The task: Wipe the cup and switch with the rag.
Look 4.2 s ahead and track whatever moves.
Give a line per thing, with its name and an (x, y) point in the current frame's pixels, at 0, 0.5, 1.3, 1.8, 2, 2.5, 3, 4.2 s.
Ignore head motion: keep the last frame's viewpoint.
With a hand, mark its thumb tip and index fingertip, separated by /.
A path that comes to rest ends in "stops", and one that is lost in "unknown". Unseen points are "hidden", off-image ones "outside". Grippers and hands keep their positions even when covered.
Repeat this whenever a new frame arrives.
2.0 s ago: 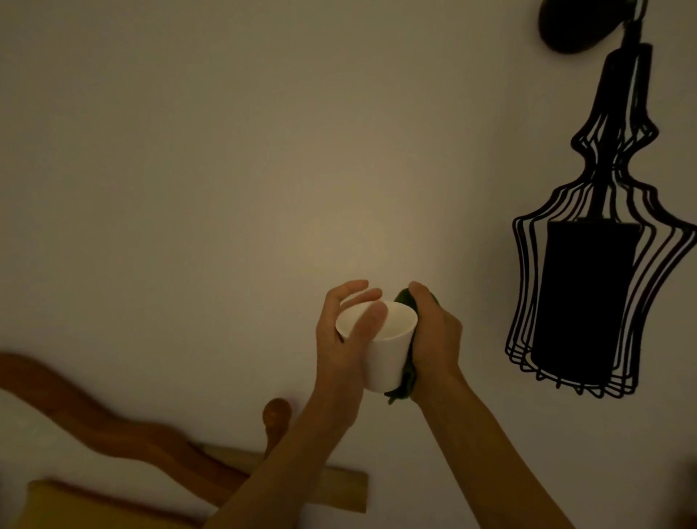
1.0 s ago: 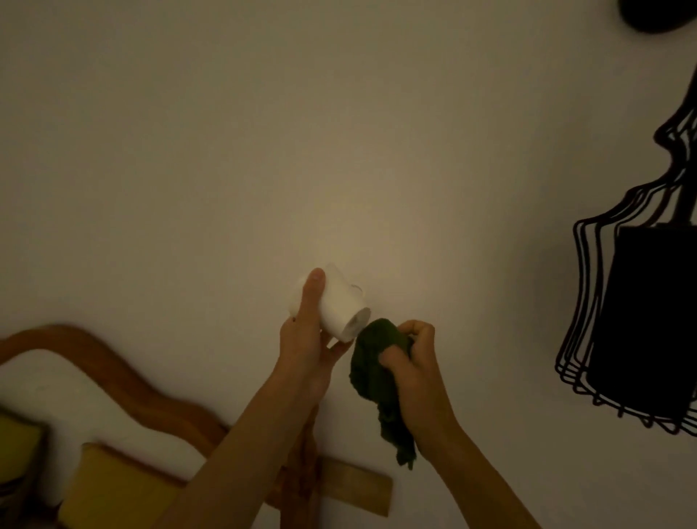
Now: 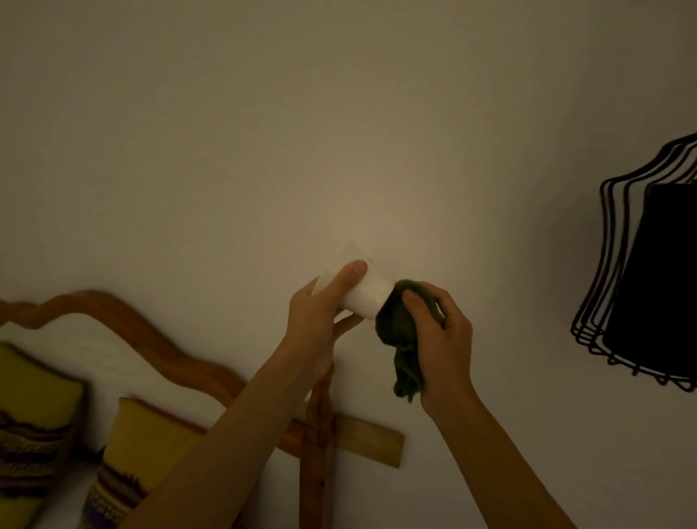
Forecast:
white ceramic cup: (357, 284) (218, 464) outside outside outside outside outside hidden
green rag: (401, 330) (296, 489) outside outside outside outside outside (371, 437)
white no-smoking sign: hidden hidden outside outside outside outside outside (308, 443)
left hand: (363, 274)/(349, 269) (243, 458)/(212, 439) outside outside outside outside outside (285, 403)/(329, 406)
right hand: (407, 295)/(408, 284) (280, 446)/(290, 448) outside outside outside outside outside (367, 414)/(374, 392)

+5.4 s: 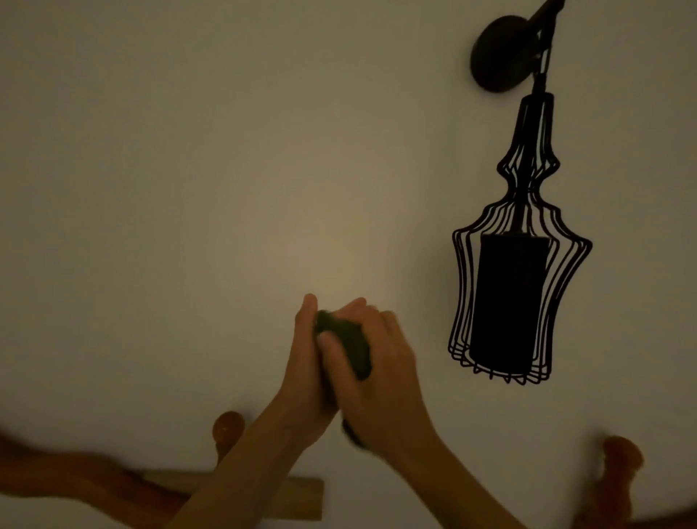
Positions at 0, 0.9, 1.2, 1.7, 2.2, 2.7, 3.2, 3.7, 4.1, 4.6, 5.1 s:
green rag: (347, 351) (372, 339) (374, 348) (389, 413) (389, 404) (319, 396) (336, 338) (340, 375) (354, 349) (337, 351) (339, 374)
white no-smoking sign: hidden (334, 355) (334, 360) (359, 379) (350, 375) (322, 348) (322, 370) (307, 361) (316, 369) (295, 376) (277, 372)
left hand: (314, 298)/(369, 304) (346, 356)/(346, 367) (343, 362)/(350, 366) (358, 391)/(366, 347) (353, 416)/(336, 328) (339, 384)/(310, 307) (341, 415)/(311, 313) (331, 404)/(301, 314) (325, 371)/(291, 317) (306, 384)/(308, 351) (280, 369)/(276, 364)
right hand: (322, 333)/(330, 316) (349, 331)/(351, 317) (350, 336)/(350, 325) (365, 351)/(357, 355) (362, 349)/(354, 347) (302, 406)/(293, 375) (316, 337)/(319, 316) (316, 378)/(315, 351) (336, 334)/(335, 321) (314, 340)/(313, 331) (332, 345)/(331, 339)

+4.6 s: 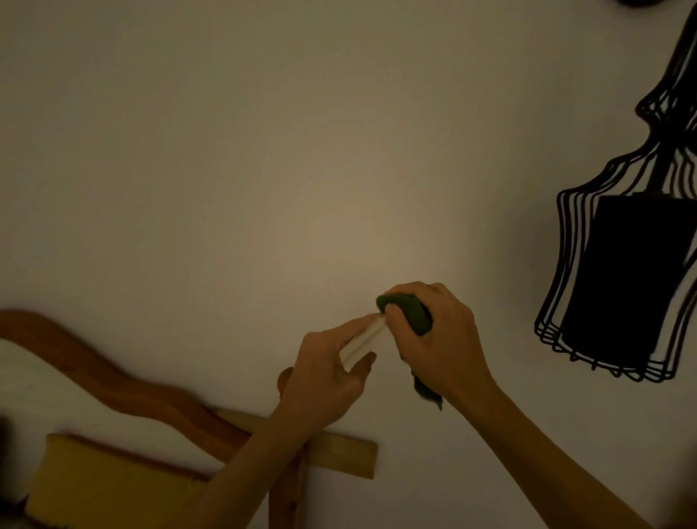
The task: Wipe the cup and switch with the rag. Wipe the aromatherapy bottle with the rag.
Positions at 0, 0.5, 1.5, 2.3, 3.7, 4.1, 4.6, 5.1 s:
green rag: (412, 320) (410, 343) (404, 354) (330, 429) outside outside outside outside
white no-smoking sign: (364, 340) (346, 334) (361, 346) (297, 386) outside outside stops
left hand: (375, 349)/(378, 316) (350, 331)/(344, 327) (364, 339)/(376, 336) (297, 380)/(301, 376) outside outside outside outside
right hand: (388, 305)/(386, 296) (404, 312)/(403, 306) (396, 330)/(403, 319) (320, 398)/(327, 395) outside outside outside outside

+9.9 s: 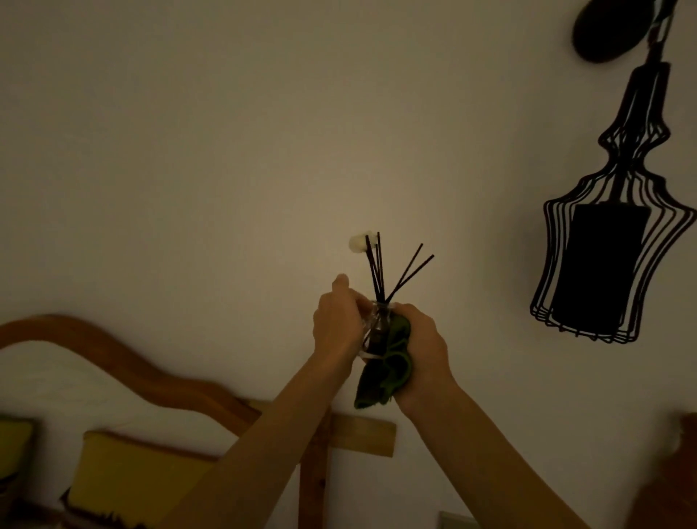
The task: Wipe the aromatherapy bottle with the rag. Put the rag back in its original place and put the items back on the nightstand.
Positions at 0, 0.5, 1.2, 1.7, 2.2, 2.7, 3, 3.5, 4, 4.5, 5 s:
green rag: (387, 363) (402, 362) (363, 386) (311, 426) outside outside outside outside hidden hidden hidden
glass aromatherapy bottle with reeds and flower: (376, 332) (390, 322) (360, 318) (287, 358) outside outside outside outside outside hidden hidden
left hand: (338, 274)/(370, 304) (424, 319)/(410, 297) (373, 291)/(372, 300) (295, 329)/(296, 338) outside outside outside outside unknown
right hand: (387, 314)/(371, 317) (403, 299)/(392, 299) (362, 336)/(341, 337) (302, 374)/(282, 391) outside outside outside outside unknown

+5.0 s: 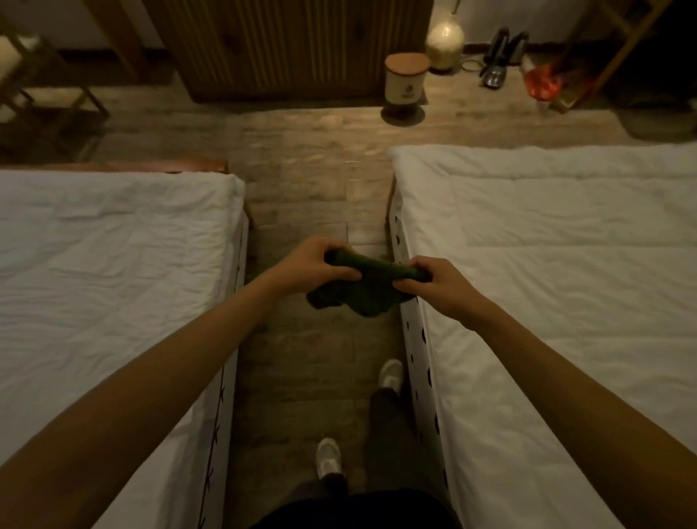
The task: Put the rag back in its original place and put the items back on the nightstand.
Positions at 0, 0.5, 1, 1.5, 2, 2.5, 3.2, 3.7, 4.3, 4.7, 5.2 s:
green rag: (366, 284) (384, 117) (346, 46) outside outside outside outside outside outside stops
left hand: (359, 273)/(359, 263) (364, 105)/(364, 105) (330, 41)/(330, 41) outside outside outside outside outside outside outside outside
right hand: (395, 282)/(399, 281) (405, 113)/(406, 109) (369, 50)/(368, 48) outside outside outside outside outside outside outside outside

